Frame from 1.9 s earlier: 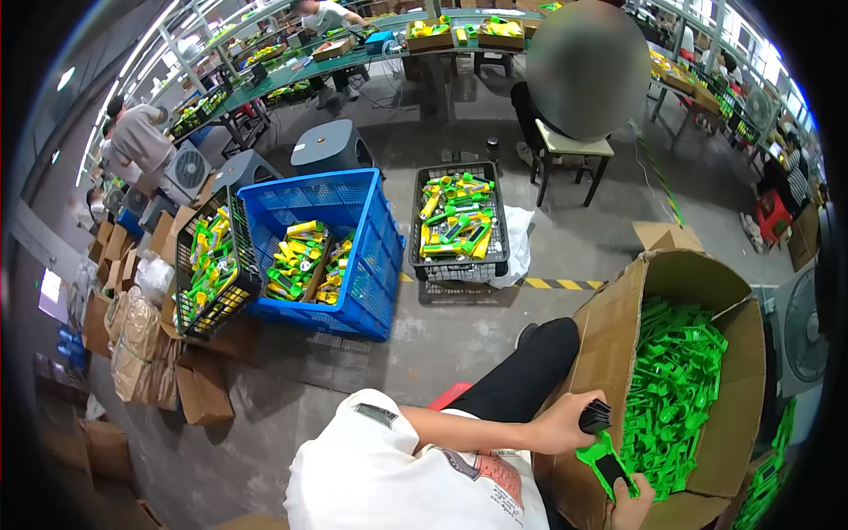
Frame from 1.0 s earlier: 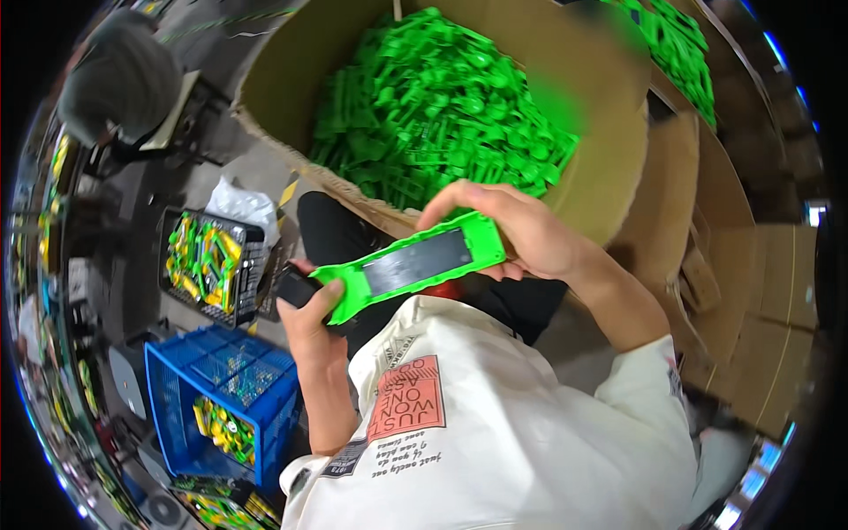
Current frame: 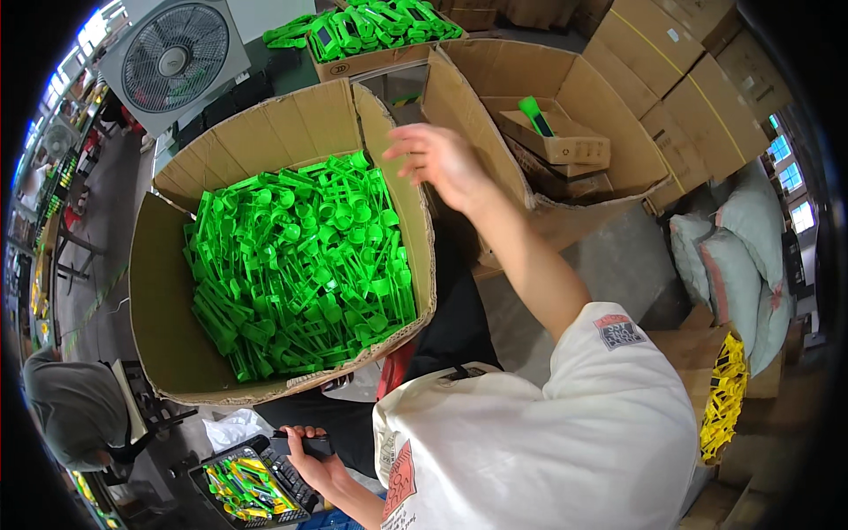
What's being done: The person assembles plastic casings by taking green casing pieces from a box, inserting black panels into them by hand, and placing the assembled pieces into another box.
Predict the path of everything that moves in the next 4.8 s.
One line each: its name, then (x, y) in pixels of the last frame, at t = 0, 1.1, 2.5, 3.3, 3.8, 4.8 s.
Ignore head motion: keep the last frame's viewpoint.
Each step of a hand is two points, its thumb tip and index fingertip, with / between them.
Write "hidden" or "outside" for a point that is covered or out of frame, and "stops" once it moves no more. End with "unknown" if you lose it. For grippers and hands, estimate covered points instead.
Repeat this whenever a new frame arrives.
stack of black panels: (305, 444) (320, 436) (310, 425) (317, 429) (326, 436) (275, 425)
green casing with black panel: (537, 118) (537, 118) hidden (382, 100) (368, 96) hidden
shallow cardboard tray: (550, 134) (551, 136) (529, 30) (411, 71) (376, 90) (376, 90)
left hand: (289, 430)/(285, 426) (312, 421)/(306, 419) (299, 409)/(296, 409) (310, 410)/(302, 412) (323, 432)/(311, 420) (271, 419)/(260, 412)
right hand: (416, 129)/(393, 137) (543, 141)/(546, 132) (624, 90)/(627, 89) (523, 70)/(511, 57) (253, 253)/(254, 253) (254, 264)/(246, 258)

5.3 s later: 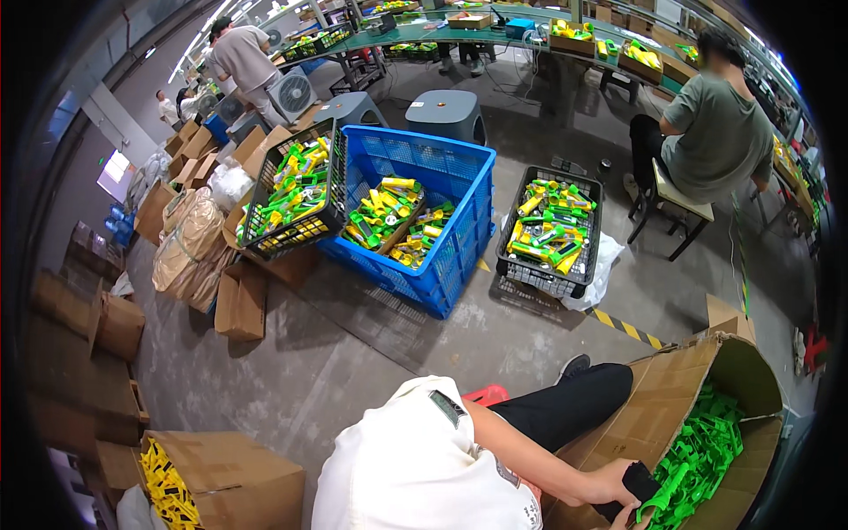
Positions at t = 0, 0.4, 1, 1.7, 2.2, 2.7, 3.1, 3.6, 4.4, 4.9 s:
stack of black panels: (628, 489) (626, 483) (624, 443) (621, 422) (612, 427) (614, 428) (613, 429) stops
green plastic casing: (665, 493) (669, 495) (647, 486) (636, 476) (635, 478) (640, 479) (635, 483) stops
black rectangular panel: hidden (640, 501) (598, 492) (603, 507) (648, 485) (648, 486) (646, 487) (640, 489) (648, 490) (647, 491)
left hand: (634, 506)/(644, 488) (632, 497)/(635, 477) (616, 475)/(633, 452) (621, 449)/(625, 433) (618, 453)/(617, 435) (621, 454)/(619, 438) stops
right hand: (640, 505)/(650, 502) (633, 505)/(653, 507) (587, 496)/(627, 491) (596, 512)/(619, 513) (652, 483)/(667, 490) (650, 486)/(671, 489) (650, 486)/(653, 498) stops

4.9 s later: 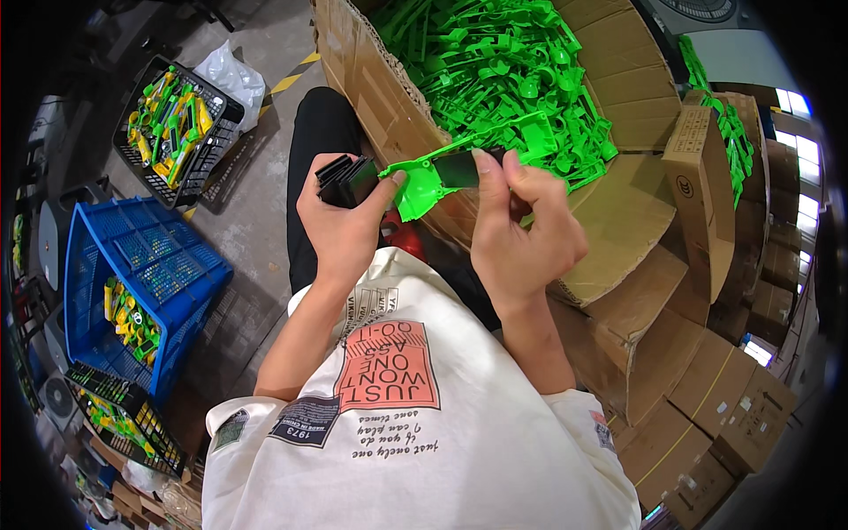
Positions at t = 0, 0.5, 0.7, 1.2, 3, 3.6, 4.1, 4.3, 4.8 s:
stack of black panels: (346, 182) (341, 185) (337, 182) (343, 192) (340, 199) (356, 201) (351, 215) (338, 212) (342, 179)
green plastic casing: (466, 162) (457, 162) (454, 164) (458, 171) (718, 135) (707, 168) (707, 168) hidden hidden
black rectangular panel: (472, 168) (472, 156) (461, 162) (465, 168) (725, 147) hidden hidden hidden hidden
left hand: (396, 174)/(364, 168) (392, 177)/(363, 173) (385, 174)/(356, 171) (383, 178)/(356, 176) (353, 166)/(347, 168) (361, 195)/(363, 172) (380, 213)/(371, 196) (370, 203)/(363, 187) (359, 171)/(352, 152)
right hand: (479, 159)/(501, 167) (497, 136)/(512, 145) (495, 145)/(513, 148) (489, 155)/(520, 146) (751, 193)/(735, 161) (723, 184)/(716, 171) (442, 78)/(436, 68) (409, 92)/(408, 86) (432, 83)/(442, 90)

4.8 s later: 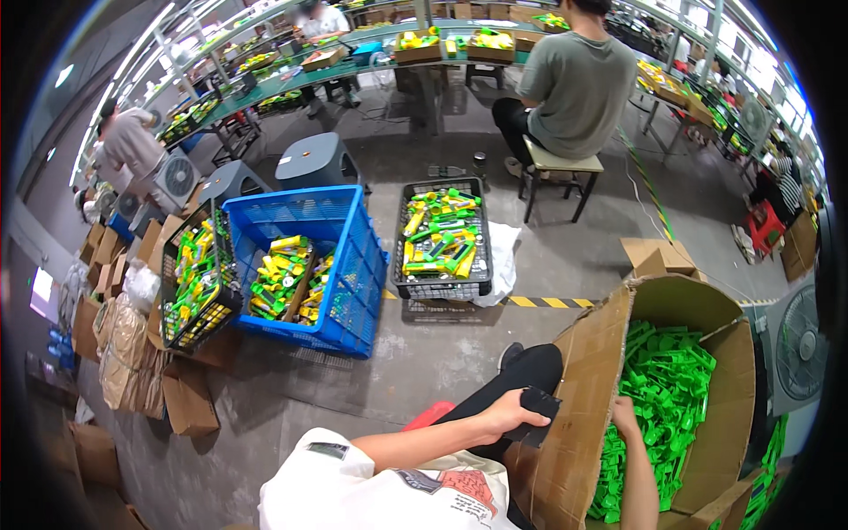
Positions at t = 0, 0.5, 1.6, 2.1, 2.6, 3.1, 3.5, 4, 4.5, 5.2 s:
stack of black panels: (534, 415) (596, 437) (576, 435) (537, 402) (539, 415) (538, 419) (538, 421) (538, 425) (538, 417) (534, 425)
green plastic casing: hidden (630, 441) (606, 457) (582, 441) (589, 454) (588, 454) (589, 456) (589, 457) (587, 457) (582, 472)
black rectangular panel: hidden hidden (552, 480) (590, 448) (599, 464) (598, 460) (593, 464) (596, 459) (592, 459) (583, 475)
left hand: (547, 421)/(551, 407) (606, 451)/(607, 427) (584, 461)/(587, 440) (553, 428)/(550, 414) (555, 438)/(550, 424) (558, 440)/(549, 427) (557, 441)/(547, 429) (559, 445)/(551, 432) (557, 438)/(549, 427) (552, 448)/(546, 434)
right hand: (605, 396)/(605, 405) (599, 475)/(628, 450) (544, 493)/(586, 461) (590, 464)/(609, 456) (608, 470)/(624, 469) (607, 464)/(618, 463) (602, 467)/(612, 469) (613, 461)/(617, 465) (614, 466)/(624, 470) (596, 483)/(599, 482)

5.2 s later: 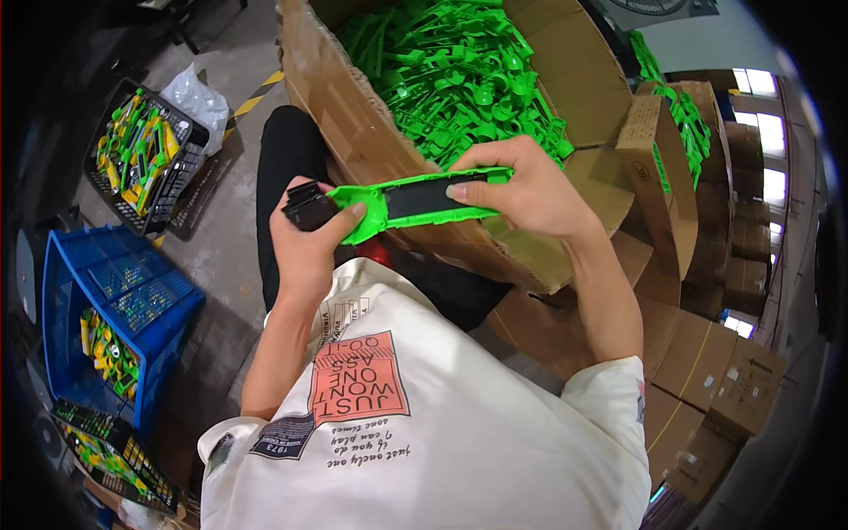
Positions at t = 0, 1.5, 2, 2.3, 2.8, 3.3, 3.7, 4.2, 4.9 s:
stack of black panels: (310, 208) (281, 213) (308, 204) (329, 219) (341, 228) (315, 229) (303, 206) (331, 202) (358, 232)
green plastic casing: (421, 200) (440, 242) (463, 232) (684, 152) (675, 172) hidden hidden hidden hidden
black rectangular panel: (432, 197) (442, 240) (463, 232) (677, 154) hidden hidden hidden hidden hidden
green plastic casing: hidden hidden hidden hidden hidden hidden (415, 62) (532, 164) (460, 226)
black rectangular panel: hidden hidden hidden hidden hidden hidden hidden (347, 198) (491, 133)
left hand: (361, 205)/(335, 199) (325, 219)/(304, 181) (340, 201)/(327, 172) (332, 187)/(336, 185) (345, 213)/(356, 198) (333, 220)/(326, 211) (320, 210)/(320, 195) (357, 213)/(348, 185) (389, 232)/(378, 215)
right hand: (458, 194)/(462, 188) (509, 244)/(496, 236) (567, 215)/(505, 212) (697, 205)/(679, 173) (608, 120)/(600, 116) (408, 78)/(412, 63) (433, 78)/(437, 70) (575, 104)/(560, 94) (504, 128)/(503, 135)

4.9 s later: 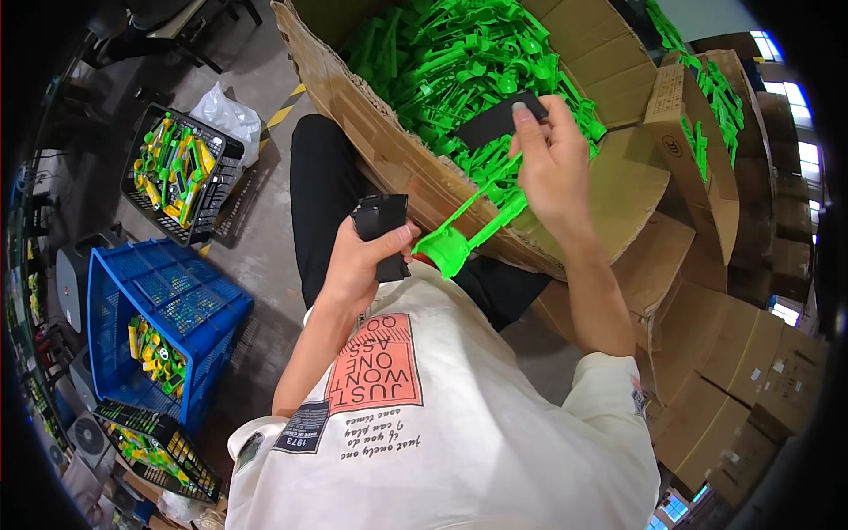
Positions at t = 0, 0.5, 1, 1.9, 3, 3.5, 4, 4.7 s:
stack of black panels: (382, 231) (383, 207) (376, 201) (374, 201) (350, 215) (345, 214) (367, 213) (365, 219)
green plastic casing: (480, 217) (474, 187) (462, 183) (467, 188) (479, 227) (483, 238) (734, 117) hidden
black rectangular panel: (501, 121) (569, 102) (480, 173) (481, 175) (490, 223) (494, 234) (736, 123) hidden
left hand: (411, 228)/(401, 213) (428, 216)/(410, 203) (419, 206)/(402, 191) (420, 205)/(400, 198) (400, 231)/(376, 208) (392, 237)/(363, 206) (369, 184)/(376, 186) (371, 213)/(378, 199)
right hand: (513, 113)/(514, 122) (585, 99)/(588, 94) (496, 161)/(514, 149) (500, 161)/(524, 158) (526, 214)/(509, 202) (539, 231)/(526, 216) (736, 140)/(728, 134) (484, 92)/(481, 86)

